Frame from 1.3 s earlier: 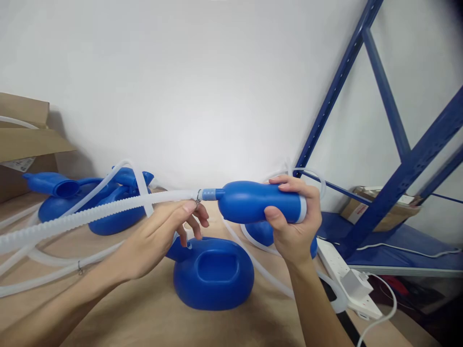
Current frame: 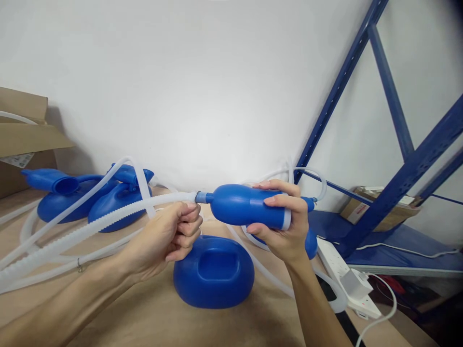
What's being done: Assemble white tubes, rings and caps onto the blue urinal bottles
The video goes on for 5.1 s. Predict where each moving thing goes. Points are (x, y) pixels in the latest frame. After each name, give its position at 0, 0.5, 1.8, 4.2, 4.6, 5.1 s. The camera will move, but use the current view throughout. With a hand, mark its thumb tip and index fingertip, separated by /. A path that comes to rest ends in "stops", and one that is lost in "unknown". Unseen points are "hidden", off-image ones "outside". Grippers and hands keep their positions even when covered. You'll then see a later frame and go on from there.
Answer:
blue funnel receiver: (248, 206) (242, 206) (176, 174) hidden (180, 185) (184, 184)
white corrugated tube: (90, 228) (91, 233) outside hidden (15, 233) (16, 236)
translucent tethered cap: hidden hidden hidden (219, 171) (212, 165) (216, 167)
left hand: (199, 204)/(178, 222) (198, 202)/(180, 223) (162, 179)/(164, 166) unknown
right hand: (245, 229)/(265, 202) (240, 225)/(255, 212) unknown

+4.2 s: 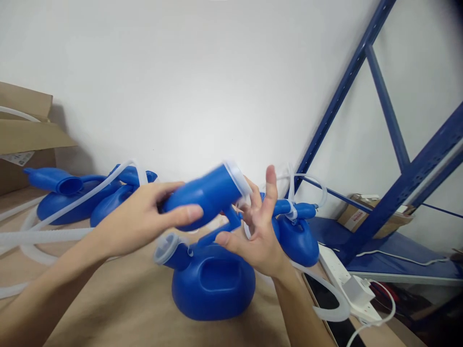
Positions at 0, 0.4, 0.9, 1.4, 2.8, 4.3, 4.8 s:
blue funnel receiver: hidden (196, 189) (200, 189) (208, 199) (217, 220) (215, 203) (250, 172)
blue urinal bottle: (213, 282) (213, 282) (213, 282) (213, 282) (213, 282) (216, 275) (232, 218)
white corrugated tube: hidden (44, 235) (45, 238) (56, 238) (60, 231) (83, 263) (182, 191)
metal hose clamp: hidden hidden hidden hidden hidden (198, 215) (228, 183)
translucent tethered cap: (237, 177) (227, 170) (232, 172) (248, 190) (257, 221) hidden hidden
right hand: (216, 232)/(262, 165) (231, 206)/(233, 191) (234, 211)/(226, 197) (236, 222)/(232, 212) (246, 233)/(241, 195) (211, 256)/(234, 243) (242, 196)/(259, 209)

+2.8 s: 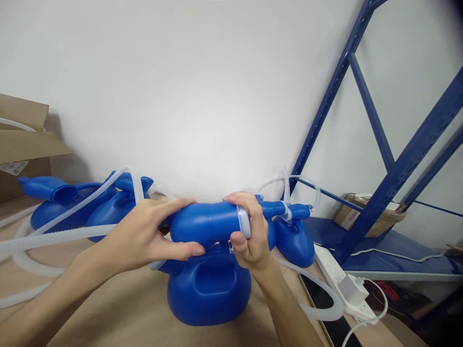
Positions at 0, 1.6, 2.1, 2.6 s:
blue funnel receiver: (208, 223) (209, 207) (241, 175) (370, 187)
blue urinal bottle: (209, 287) (212, 278) (225, 221) (293, 171)
white corrugated tube: (54, 237) (76, 269) (175, 196) (279, 128)
metal hose clamp: hidden (194, 219) (221, 186) (417, 183)
left hand: (205, 248)/(202, 213) (198, 217)/(194, 203) unknown
right hand: (234, 234)/(229, 198) (204, 259)/(227, 245) (234, 199)/(251, 211) (326, 174)/(314, 188)

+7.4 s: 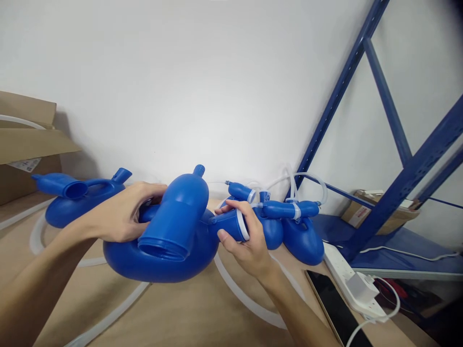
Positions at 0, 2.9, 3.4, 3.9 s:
blue urinal bottle: (156, 255) (188, 300) (197, 296) (204, 293)
blue funnel receiver: hidden (223, 244) (222, 250) (222, 255)
white plastic ring: (242, 225) (252, 235) (259, 254) (267, 272)
right hand: (216, 232)/(223, 204) (232, 204)/(221, 218) (209, 265)/(208, 270) (240, 234)/(229, 224)

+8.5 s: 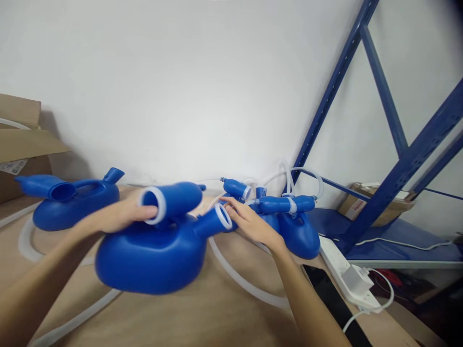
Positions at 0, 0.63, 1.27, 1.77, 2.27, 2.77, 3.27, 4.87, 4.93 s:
blue urinal bottle: (150, 255) (121, 227) (146, 249) (171, 272) (179, 266) (180, 271) (180, 271) (194, 284) (194, 284)
blue funnel receiver: (174, 200) (147, 188) (171, 210) (195, 232) (201, 230) (204, 234) (206, 237) (215, 242) (215, 242)
white plastic ring: (224, 216) (175, 194) (201, 220) (231, 250) (235, 256) (253, 280) stops
white plastic ring: (152, 205) (138, 193) (159, 218) (182, 243) (186, 235) (190, 243) (197, 249) (204, 253) (205, 253)
translucent tethered cap: hidden (205, 229) (204, 237) (210, 205) (200, 203) (194, 212) (189, 222) (201, 254) (201, 254)
left hand: (163, 204)/(174, 206) (150, 194)/(147, 191) unknown
right hand: (224, 209)/(217, 199) (200, 238)/(202, 223) (205, 238)/(204, 237) (214, 200)/(215, 209) (212, 195)/(212, 206) (208, 195)/(199, 206) (207, 263)/(194, 219) (218, 264)/(203, 231) (221, 264)/(204, 232)

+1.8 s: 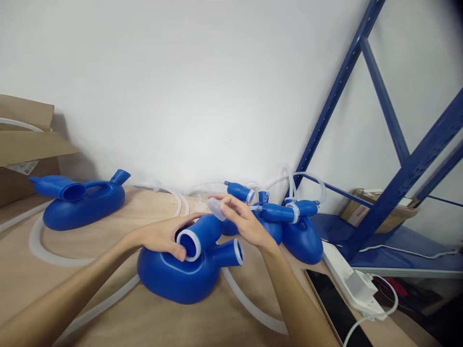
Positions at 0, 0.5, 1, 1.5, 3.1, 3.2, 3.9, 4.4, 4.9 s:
blue urinal bottle: (178, 273) (187, 268) (189, 272) (188, 272) (201, 285) (201, 285) (221, 300) (203, 280) (203, 280)
blue funnel receiver: (202, 234) (208, 232) (211, 236) (212, 240) (221, 245) (221, 245) (186, 287) (228, 209) (225, 207)
white plastic ring: (239, 252) (243, 257) (262, 280) stops
white plastic ring: (189, 245) (193, 237) (198, 244) (204, 251) (211, 255) (211, 255) (170, 309) (215, 198) (215, 192)
translucent tethered cap: (216, 208) (207, 206) (202, 214) (198, 224) (207, 256) (208, 256) (165, 315) (213, 195) (212, 188)
left hand: (186, 258)/(208, 215) (197, 237)/(187, 177) (201, 235)/(217, 205) (203, 234)/(208, 209) (184, 254)/(193, 219) (182, 265)/(194, 223) (196, 264)/(206, 248) (205, 222)/(205, 209) (204, 204)/(195, 201)
right hand: (221, 204)/(221, 212) (220, 198)/(218, 209) (217, 198)/(206, 208) (213, 265)/(200, 221) (224, 266)/(209, 233) (226, 267)/(210, 234) (193, 309)/(176, 264) (218, 215)/(219, 199) (210, 212)/(217, 193)

